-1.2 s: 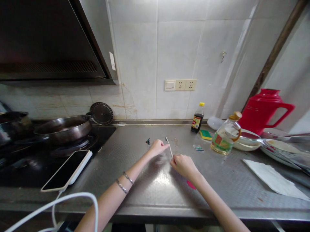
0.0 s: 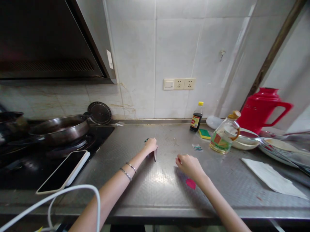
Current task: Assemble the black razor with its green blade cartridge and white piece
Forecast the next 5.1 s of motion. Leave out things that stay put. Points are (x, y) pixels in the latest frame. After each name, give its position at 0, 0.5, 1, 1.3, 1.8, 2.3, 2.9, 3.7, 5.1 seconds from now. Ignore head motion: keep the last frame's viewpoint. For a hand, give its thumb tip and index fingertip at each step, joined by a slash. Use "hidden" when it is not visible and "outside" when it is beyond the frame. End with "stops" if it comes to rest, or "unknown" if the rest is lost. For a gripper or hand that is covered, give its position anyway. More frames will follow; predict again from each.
black and silver razor handle: (148, 148) (148, 148) (148, 148) (148, 148) (148, 148) (148, 148) (148, 148) (149, 145) (149, 141)
clear case with green blade cartridges: (198, 148) (198, 147) (199, 147) (198, 147) (171, 147) (168, 147) stops
left hand: (157, 147)/(156, 145) (157, 143)/(154, 144) (145, 139)/(143, 143) (143, 140)/(141, 144) (143, 143)/(141, 147) (145, 145)/(144, 148) (144, 144)/(143, 147) (149, 148)/(146, 151) (148, 148)/(146, 151)
right hand: (178, 159)/(181, 163) (191, 152)/(188, 150) (203, 151)/(195, 143) (202, 151)/(195, 142) (175, 149)/(171, 139) (171, 151)/(166, 140) (175, 145)/(172, 138) (177, 147)/(172, 141) (173, 142)/(169, 139)

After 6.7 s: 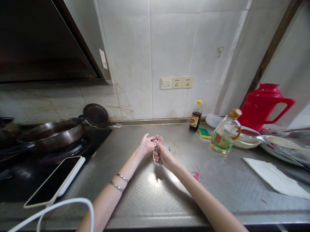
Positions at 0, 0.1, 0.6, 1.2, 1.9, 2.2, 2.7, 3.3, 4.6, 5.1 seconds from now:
black and silver razor handle: (158, 151) (158, 153) (159, 153) (159, 155) (164, 148) (164, 146) (162, 143) (155, 140) (154, 142) (154, 144)
white toothbrush: (154, 157) (154, 157) (154, 157) (154, 157) (154, 157) (154, 157) (154, 157) (154, 157) (170, 134) (166, 131)
single dark razor cartridge: (154, 140) (153, 141) (154, 142) (153, 146) (143, 145) (146, 149) hidden hidden hidden hidden
left hand: (150, 134)/(158, 136) (150, 135)/(159, 137) (151, 139)/(161, 139) (152, 139)/(160, 140) (144, 138)/(148, 139) (147, 138)/(149, 139) (159, 146)/(161, 143) (158, 143)/(158, 142) (156, 144)/(156, 144) (156, 146)/(157, 143)
right hand: (157, 141)/(155, 149) (156, 142)/(154, 151) (156, 144)/(156, 152) (156, 145)/(157, 153) (163, 138)/(160, 144) (163, 140)/(160, 141) (161, 141)/(162, 138) (163, 138)/(161, 136) (175, 138)/(171, 134) (177, 139)/(170, 132)

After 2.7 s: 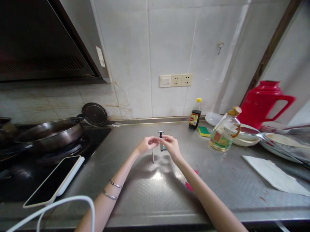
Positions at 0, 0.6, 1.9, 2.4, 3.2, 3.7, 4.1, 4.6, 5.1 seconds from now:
black and silver razor handle: (161, 142) (154, 139) (153, 141) (153, 143) (152, 140) stops
white toothbrush: (153, 154) (153, 154) (171, 133) (168, 131) (167, 132) (167, 133) (165, 134) stops
left hand: (159, 145)/(160, 142) (157, 142)/(157, 141) (156, 143)/(155, 143) (155, 145)/(156, 142) (154, 143)/(155, 139) stops
right hand: (160, 140)/(161, 137) (162, 137)/(160, 135) (174, 137)/(170, 133) (177, 138)/(169, 131) (177, 138)/(167, 133) (177, 138)/(168, 133) (175, 138)/(167, 134) stops

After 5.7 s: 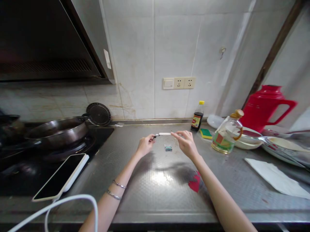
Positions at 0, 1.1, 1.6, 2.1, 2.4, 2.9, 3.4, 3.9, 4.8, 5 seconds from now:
black and silver razor handle: (153, 139) (153, 139) (153, 139) (153, 147) (153, 149) (155, 151) (154, 150) (155, 152) stops
white toothbrush: (170, 134) (169, 135) (170, 134) (168, 135) (165, 137) (164, 135) (164, 139) stops
left hand: (155, 142)/(156, 139) (155, 142)/(156, 139) (155, 142)/(156, 138) (157, 149)/(155, 148) (156, 150)/(155, 150) (157, 151)/(156, 152) (157, 149)/(157, 150) (158, 152)/(158, 152) stops
right hand: (179, 139)/(171, 134) (178, 140)/(169, 135) (179, 139)/(170, 134) (174, 141)/(168, 134) (171, 143)/(165, 137) (169, 138)/(164, 133) (166, 141)/(163, 139) stops

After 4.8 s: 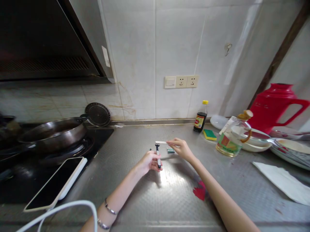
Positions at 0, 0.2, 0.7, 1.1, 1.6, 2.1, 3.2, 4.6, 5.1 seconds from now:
white toothbrush: (167, 143) (167, 143) (167, 143) (169, 143) (171, 141) (177, 145) (170, 157) (166, 160) (166, 161)
right hand: (170, 144)/(166, 143) (169, 145)/(166, 143) (170, 145)/(167, 143) (172, 144)/(169, 142) (173, 142)/(170, 141) (175, 146)/(173, 145) (170, 160)/(166, 159) (166, 161)/(164, 164) (166, 161)/(163, 163)

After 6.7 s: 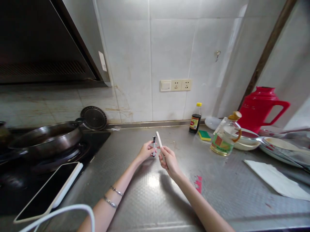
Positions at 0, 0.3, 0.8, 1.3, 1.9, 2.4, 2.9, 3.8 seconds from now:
white toothbrush: (161, 148) (161, 148) (162, 150) (160, 152) (159, 152) (157, 150) (171, 138) (167, 147)
right hand: (161, 147)/(158, 149) (161, 148)/(158, 151) (161, 148)/(158, 151) (160, 149)/(158, 153) (159, 150)/(157, 154) (158, 149)/(154, 152) (171, 140)/(168, 138) (168, 149)/(165, 148)

